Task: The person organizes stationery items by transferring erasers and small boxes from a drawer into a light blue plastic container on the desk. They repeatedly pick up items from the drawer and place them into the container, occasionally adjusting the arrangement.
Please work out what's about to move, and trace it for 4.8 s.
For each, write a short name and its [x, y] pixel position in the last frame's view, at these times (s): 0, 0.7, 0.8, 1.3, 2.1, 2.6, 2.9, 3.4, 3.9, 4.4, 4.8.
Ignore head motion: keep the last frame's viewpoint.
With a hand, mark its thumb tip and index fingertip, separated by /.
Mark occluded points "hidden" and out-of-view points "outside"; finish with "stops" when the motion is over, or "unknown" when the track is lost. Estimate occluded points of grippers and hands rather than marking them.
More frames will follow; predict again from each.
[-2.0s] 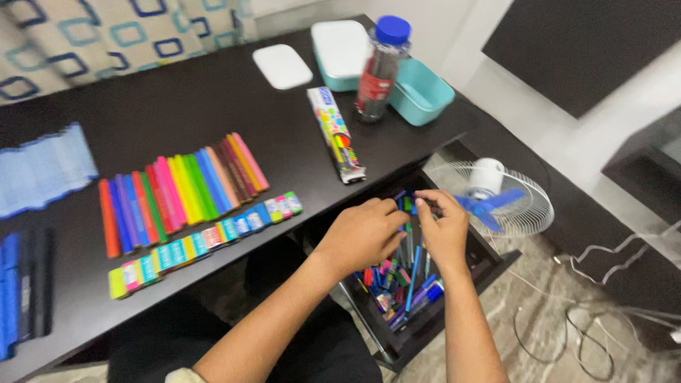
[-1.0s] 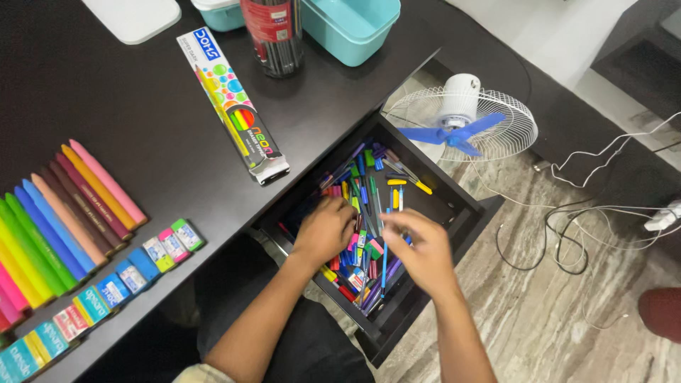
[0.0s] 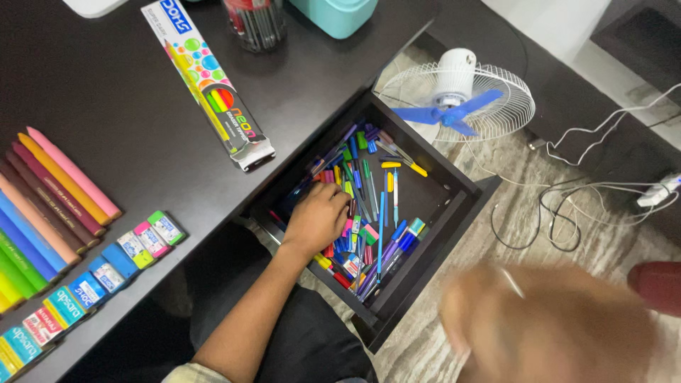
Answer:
light blue open plastic container: [336, 11] [336, 11] [336, 11] [336, 11] [336, 11] [336, 11] [336, 11] [336, 11] outside outside hidden
left hand: [346, 211]/[346, 201] [336, 213]/[332, 184] [336, 213]/[330, 184] [332, 204]/[336, 184] [324, 199]/[331, 180] [332, 208]/[339, 193] [346, 247]/[357, 222] [332, 314]/[344, 279] outside unknown
right hand: outside [375, 211]/[378, 197] [373, 208]/[375, 195] [378, 201]/[397, 174] [370, 160]/[364, 141] [377, 172]/[378, 160] [386, 149]/[392, 144] [359, 127]/[369, 111] [388, 31]/outside outside unknown

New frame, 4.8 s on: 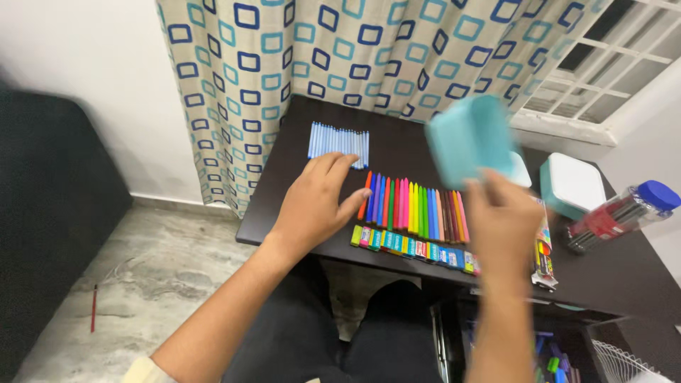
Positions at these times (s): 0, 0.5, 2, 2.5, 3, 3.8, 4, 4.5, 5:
light blue open plastic container: [471, 141] [344, 150] [319, 183] [316, 186] [317, 182] stops
lime green eraser: [356, 235] [356, 235] [356, 235] [356, 235] [355, 237] [329, 191] [309, 197] [321, 204] [321, 204]
left hand: [364, 193]/[353, 158] [328, 170]/[307, 139] [296, 179]/[294, 162] stops
right hand: [471, 182]/[484, 169] [326, 196]/[328, 182] [341, 231]/[348, 224] [342, 234]/[344, 224] [349, 244]/[341, 223] [325, 205]/[323, 177] [305, 208]/[298, 177] [346, 190]/[346, 173] [359, 258]/[361, 224]

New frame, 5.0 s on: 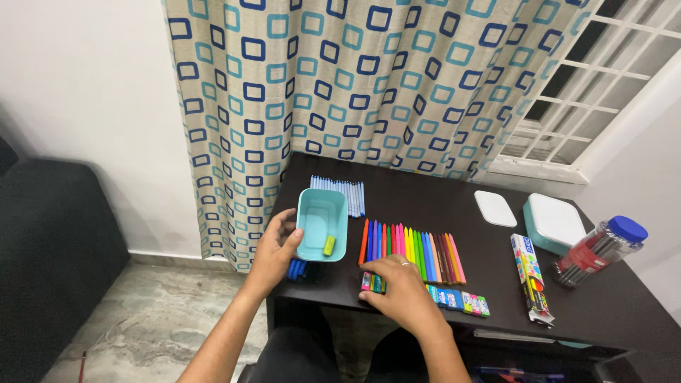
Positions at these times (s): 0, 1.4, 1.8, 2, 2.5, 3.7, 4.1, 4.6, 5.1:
teal and yellow Apsara eraser: [378, 283] [378, 283] [373, 284] [373, 284] [315, 237] [306, 250] stops
teal and yellow Apsara eraser: [387, 285] [387, 285] [387, 285] [387, 285] [387, 285] [385, 286] [377, 277] [308, 233] [306, 243]
right hand: [364, 298]/[363, 266] [364, 293]/[364, 264] [370, 299]/[364, 267] [373, 297]/[366, 268] [309, 251]/[311, 219] [378, 296]/[376, 265] [367, 287]/[370, 267] [300, 242]/[303, 223] [301, 249]/[301, 239]

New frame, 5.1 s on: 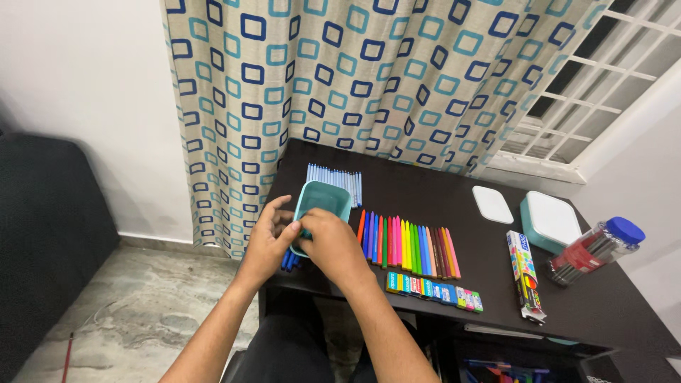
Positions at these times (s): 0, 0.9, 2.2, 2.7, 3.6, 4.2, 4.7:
right hand: [299, 238]/[299, 228] [301, 228]/[309, 213] [394, 250]/[394, 232] [387, 292]/[384, 261] [321, 219]/[319, 214] [327, 221]/[321, 216] [307, 230]/[308, 216]

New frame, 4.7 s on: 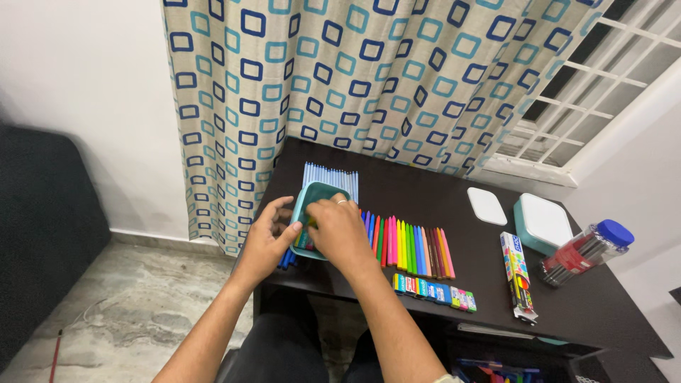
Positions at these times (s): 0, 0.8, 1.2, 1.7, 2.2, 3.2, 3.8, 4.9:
teal and yellow Apsara eraser: [399, 283] [399, 283] [399, 283] [367, 241] [307, 210] [309, 221] stops
red and white eraser: [411, 285] [411, 285] [411, 285] [411, 285] [411, 285] [404, 288] [335, 239] [314, 205]
right hand: [307, 228]/[308, 214] [354, 216]/[356, 210] [400, 297]/[404, 267] [361, 256]/[369, 229] [306, 220]/[314, 207] [396, 298]/[402, 280] [331, 251]/[339, 227] [338, 215]/[341, 209]

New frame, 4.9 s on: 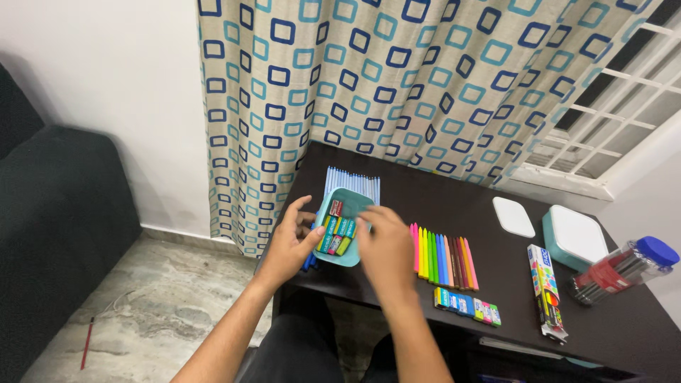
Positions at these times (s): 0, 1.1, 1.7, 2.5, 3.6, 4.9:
teal and yellow Apsara eraser: [442, 298] [416, 292] [360, 217] [348, 212] stops
blue DOMS eraser: [453, 302] [453, 302] [453, 302] [453, 302] [453, 302] [358, 212]
right hand: [360, 221]/[363, 216] [411, 295]/[425, 288] [354, 225]/[358, 204] [345, 215]/[356, 211] [458, 279]/[464, 274] [354, 217]/[365, 209]

